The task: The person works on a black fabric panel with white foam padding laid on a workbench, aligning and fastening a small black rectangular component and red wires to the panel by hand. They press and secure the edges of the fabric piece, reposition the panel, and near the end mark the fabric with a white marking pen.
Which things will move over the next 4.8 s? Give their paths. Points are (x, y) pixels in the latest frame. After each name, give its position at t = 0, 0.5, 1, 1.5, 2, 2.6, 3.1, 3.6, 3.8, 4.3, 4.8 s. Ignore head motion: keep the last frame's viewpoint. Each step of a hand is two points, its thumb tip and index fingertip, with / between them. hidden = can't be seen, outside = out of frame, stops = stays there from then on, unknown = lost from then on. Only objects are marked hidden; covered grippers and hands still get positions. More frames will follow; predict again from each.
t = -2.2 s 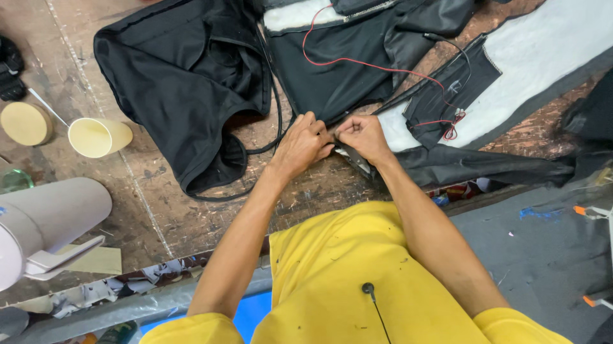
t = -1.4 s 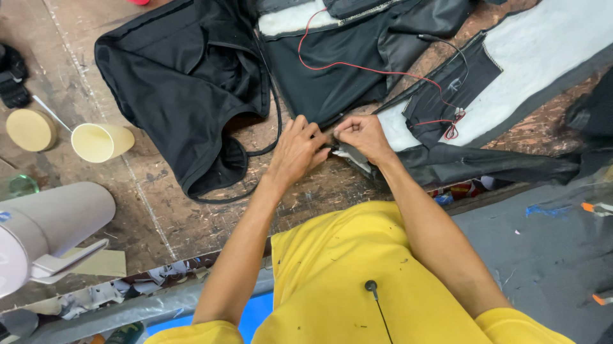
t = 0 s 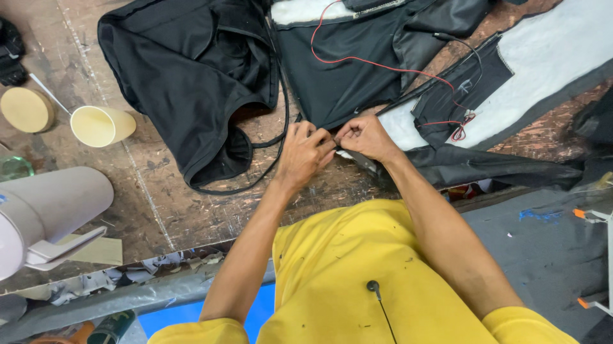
right hand: (342, 141)/(340, 139) (343, 136)/(342, 133) (348, 131)/(347, 128) (341, 143)/(338, 140) (339, 147)/(338, 146) stops

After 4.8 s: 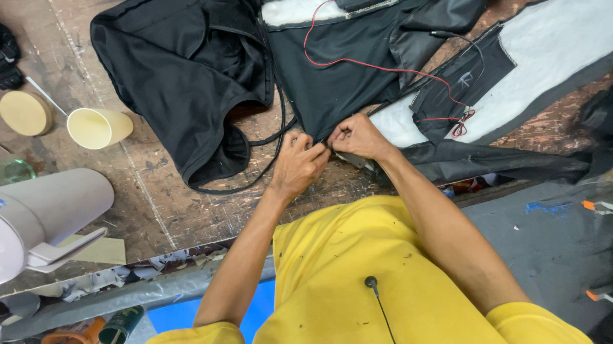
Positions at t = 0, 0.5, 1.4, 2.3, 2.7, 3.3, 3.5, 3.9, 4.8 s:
black fabric panel with white padding: (523, 79) (521, 75) (523, 79) (519, 82) (518, 83) (519, 80) (524, 67) stops
flat dark metal blade: (354, 160) hidden hidden (350, 163) (347, 163) (347, 164) (348, 165) (351, 159) (453, 200)
left hand: (326, 161)/(327, 152) (327, 159)/(331, 148) (325, 164)/(328, 153) (326, 163)/(329, 153) (326, 162)/(328, 153) (319, 158)/(319, 150) (307, 148)/(307, 140) (300, 145)/(305, 135) (361, 161)/(363, 139)
right hand: (333, 144)/(332, 142) (336, 135)/(334, 134) (336, 145)/(334, 144) (331, 145)/(331, 144) (329, 146)/(330, 144) (330, 148)/(329, 146) (328, 150)/(328, 147) (330, 150)/(328, 147) (461, 179)/(455, 175)

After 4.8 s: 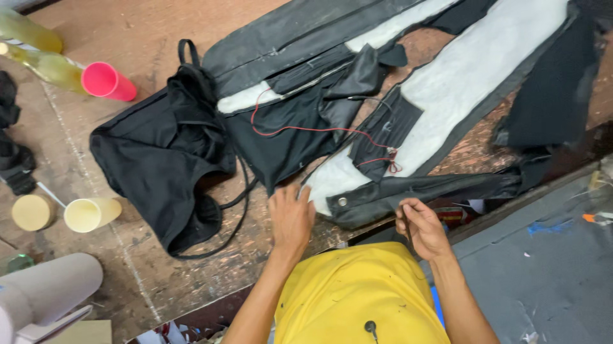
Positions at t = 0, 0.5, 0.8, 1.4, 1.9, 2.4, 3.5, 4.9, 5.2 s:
black fabric panel with white padding: (445, 110) (445, 110) (450, 90) (442, 83) (446, 83) (449, 88) (444, 90) (443, 89) (443, 84)
flat dark metal blade: (407, 227) (440, 171) (444, 140) (428, 121) (437, 127) (431, 134) (429, 140) (430, 129) (426, 122)
left hand: (312, 205)/(309, 186) (386, 176)/(369, 139) (381, 177)/(376, 155) (377, 171)/(341, 149) (348, 148)/(327, 147) (375, 126)/(364, 119) (400, 84)/(393, 84) (335, 151)/(331, 146) (335, 159)/(328, 147)
right hand: (408, 207)/(403, 205) (426, 172)/(425, 169) (428, 146)/(430, 139) (413, 126)/(418, 123) (420, 135)/(417, 127) (418, 142)/(412, 133) (415, 148)/(412, 143) (414, 133)/(413, 129) (414, 125)/(413, 119)

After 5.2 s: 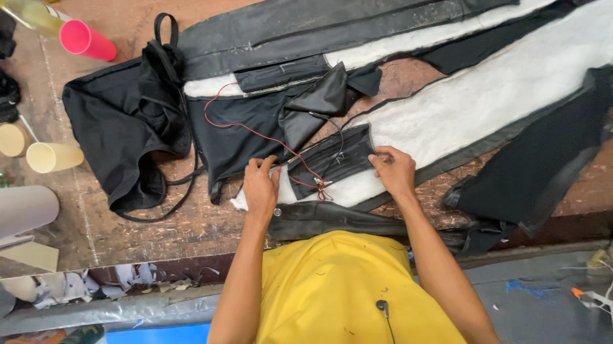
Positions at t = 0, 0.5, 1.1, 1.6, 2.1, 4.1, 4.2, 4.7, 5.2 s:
flat dark metal blade: (385, 158) hidden hidden hidden hidden (429, 137) (429, 137) hidden hidden
white marking pen: hidden hidden hidden hidden hidden hidden outside (381, 101) (381, 109)
left hand: (279, 170)/(274, 157) (286, 164)/(285, 155) (282, 159)/(281, 155) (292, 160)/(287, 153) (311, 148)/(309, 140) (360, 137)/(361, 112) stops
right hand: (371, 158)/(376, 151) (368, 141)/(373, 137) (365, 131)/(368, 124) (362, 118)/(368, 114) (364, 123)/(372, 124) outside (610, 150)/outside (373, 102)/(374, 98) (369, 111)/(374, 110)

